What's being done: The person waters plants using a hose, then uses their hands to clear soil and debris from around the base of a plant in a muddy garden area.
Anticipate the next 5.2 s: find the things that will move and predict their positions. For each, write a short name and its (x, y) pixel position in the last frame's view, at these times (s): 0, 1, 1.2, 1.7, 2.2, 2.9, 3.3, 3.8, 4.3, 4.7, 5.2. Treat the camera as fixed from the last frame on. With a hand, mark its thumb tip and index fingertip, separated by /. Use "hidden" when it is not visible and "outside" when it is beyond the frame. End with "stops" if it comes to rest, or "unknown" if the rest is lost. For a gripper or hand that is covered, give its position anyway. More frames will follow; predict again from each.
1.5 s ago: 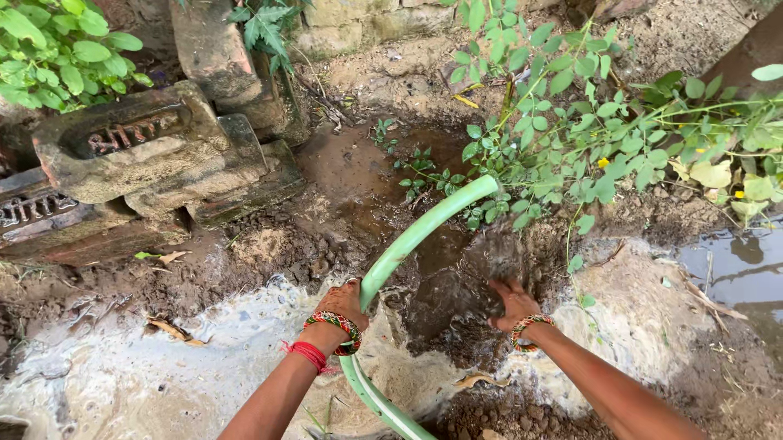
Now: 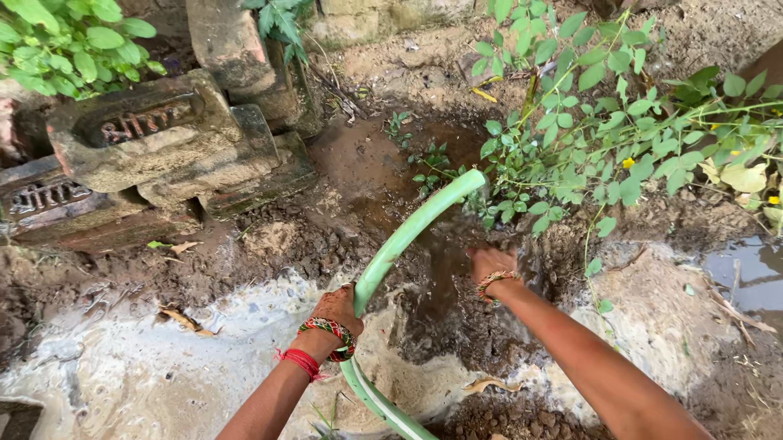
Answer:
left hand: (355, 320)/(351, 295) (349, 326)/(346, 302) (351, 325)/(347, 299) (354, 326)/(350, 296) (352, 329)/(343, 303) (341, 332)/(335, 306) (342, 332)/(335, 311) (347, 329)/(338, 301) (353, 323)/(350, 296) (350, 316)/(349, 295) (358, 317)/(354, 297)
right hand: (485, 267)/(469, 250) (430, 305)/(412, 286) (458, 287)/(454, 262) (477, 266)/(484, 230) (469, 260)/(467, 238) (355, 260)/(348, 215) (379, 289)/(373, 266) (453, 323)/(431, 301) (522, 381)/(498, 357) (532, 395)/(534, 384) (496, 274)/(499, 231)

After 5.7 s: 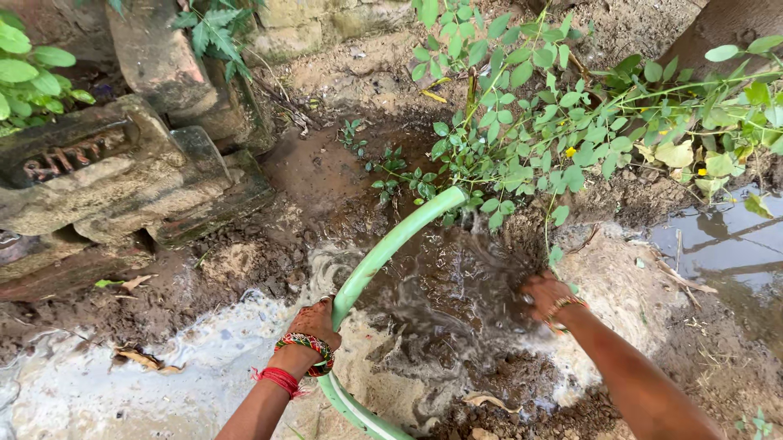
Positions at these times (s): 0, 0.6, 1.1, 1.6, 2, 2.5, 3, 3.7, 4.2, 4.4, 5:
light green garden hose: (343, 303) (349, 297) (356, 296) (350, 297) (336, 305) (335, 307) (333, 309) (331, 310) (330, 313) (329, 312) (320, 320)
left hand: (331, 333)/(328, 313) (333, 330)/(331, 307) (339, 324)/(340, 305) (333, 328)/(335, 303) (323, 337)/(323, 310) (319, 340)/(322, 314) (321, 341)/(320, 318) (317, 342)/(318, 315) (319, 347)/(317, 320) (316, 342)/(315, 320) (307, 354)/(306, 326)
right hand: (529, 312)/(522, 288) (504, 243)/(522, 242) (495, 256)/(518, 244) (541, 311)/(544, 285) (552, 296)/(549, 278) (431, 288)/(443, 254) (462, 331)/(445, 296) (563, 319)/(559, 298) (574, 314)/(578, 306) (511, 329)/(505, 300) (422, 186)/(405, 181)

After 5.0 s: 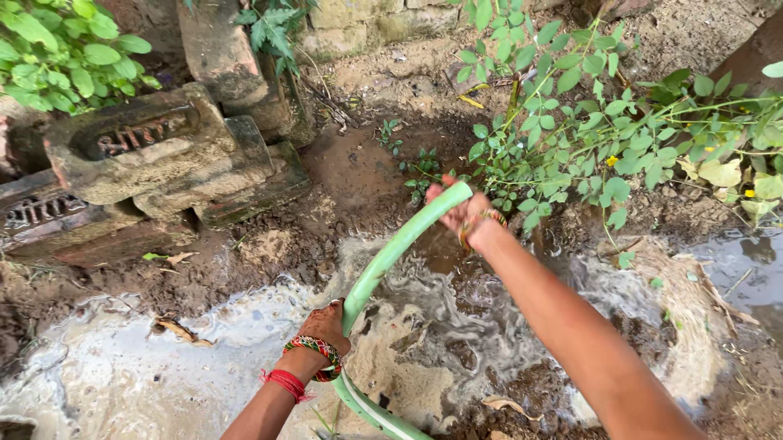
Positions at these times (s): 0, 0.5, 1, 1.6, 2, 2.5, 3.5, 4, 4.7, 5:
light green garden hose: (352, 307) (352, 302) (424, 251) (452, 240) (447, 242) (438, 247) stops
left hand: (339, 337)/(339, 311) (343, 339)/(338, 310) (434, 261)/(416, 249) (465, 242)/(446, 215) (454, 254)/(439, 225) (443, 259)/(424, 233) (441, 255)/(424, 229) (432, 255)/(418, 232) (439, 258)/(427, 237) (434, 256)/(415, 235)
right hand: (460, 184)/(444, 179) (471, 163)/(459, 165) (502, 142)/(478, 148) (509, 100)/(481, 110) (504, 111)/(479, 120) (499, 121)/(474, 129) (491, 115)/(468, 124) (491, 120)/(471, 127) (507, 138)/(487, 141) (497, 132)/(477, 138)

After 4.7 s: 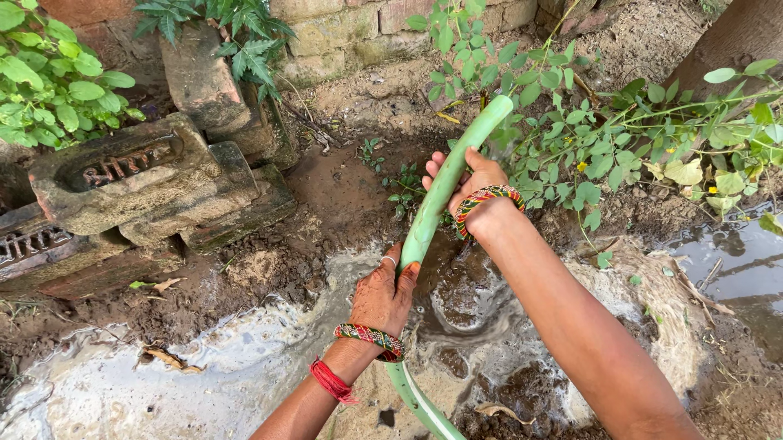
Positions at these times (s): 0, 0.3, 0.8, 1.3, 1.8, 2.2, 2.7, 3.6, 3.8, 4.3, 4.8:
light green garden hose: (411, 257) (408, 254) (406, 257) (412, 255) (416, 255) (424, 257) (478, 248) (432, 258) (421, 263) (426, 260) (435, 261)
left hand: (413, 264)/(402, 245) (409, 262)/(392, 244) (409, 265)/(394, 246) (415, 261)/(400, 241) (412, 269)/(396, 231) (429, 252)/(412, 220) (472, 266)/(468, 239) (430, 273)/(417, 247) (420, 274)/(414, 260) (429, 265)/(417, 248) (440, 268)/(421, 233)
right hand: (473, 149)/(456, 153) (462, 144)/(445, 150) (461, 147)/(444, 153) (467, 144)/(447, 151) (471, 147)/(450, 152) (448, 171)/(449, 158) (511, 127)/(505, 117) (425, 152)/(435, 126) (410, 186)/(425, 149) (421, 184)/(428, 159) (423, 173)/(416, 155)

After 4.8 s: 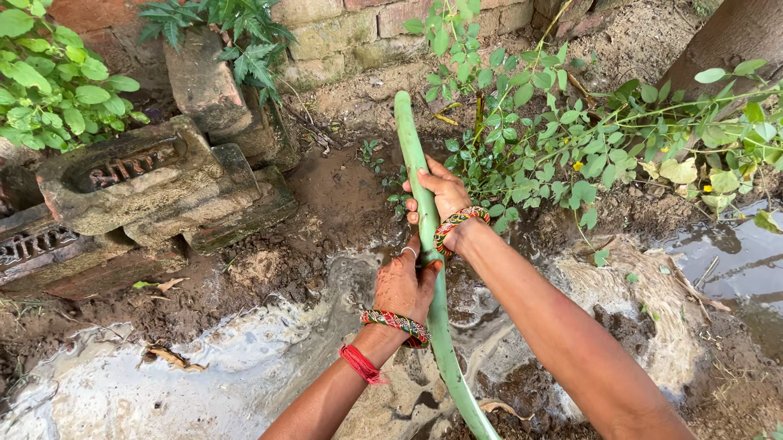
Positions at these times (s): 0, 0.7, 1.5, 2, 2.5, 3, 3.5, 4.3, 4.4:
right hand: (419, 172)/(413, 154) (436, 169)/(437, 149) (439, 171)/(444, 152) (436, 172)/(441, 151) (426, 167)/(421, 150) (413, 166)/(399, 155) (418, 165)/(409, 155) (429, 168)/(425, 152) (429, 169)/(427, 150)

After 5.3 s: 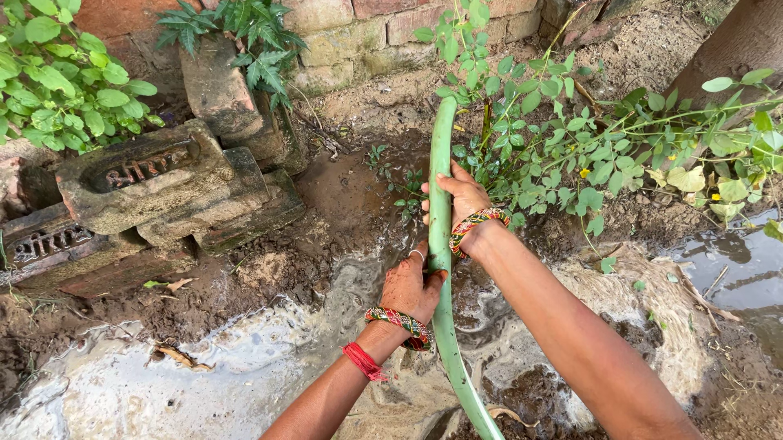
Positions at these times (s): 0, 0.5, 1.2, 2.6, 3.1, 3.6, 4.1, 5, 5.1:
light green garden hose: (439, 264) (439, 264) (439, 264) (401, 309) (404, 309) stops
left hand: (440, 275)/(425, 243) (439, 275)/(426, 244) (438, 274)/(425, 243) (420, 268)/(396, 211) (422, 260)/(396, 215) (431, 261)/(403, 221) (426, 264)/(400, 223) stops
right hand: (438, 176)/(438, 157) (437, 177)/(439, 157) (437, 177)/(441, 158) (421, 206)/(436, 201) (421, 204)/(430, 201) (424, 202)/(442, 196) stops

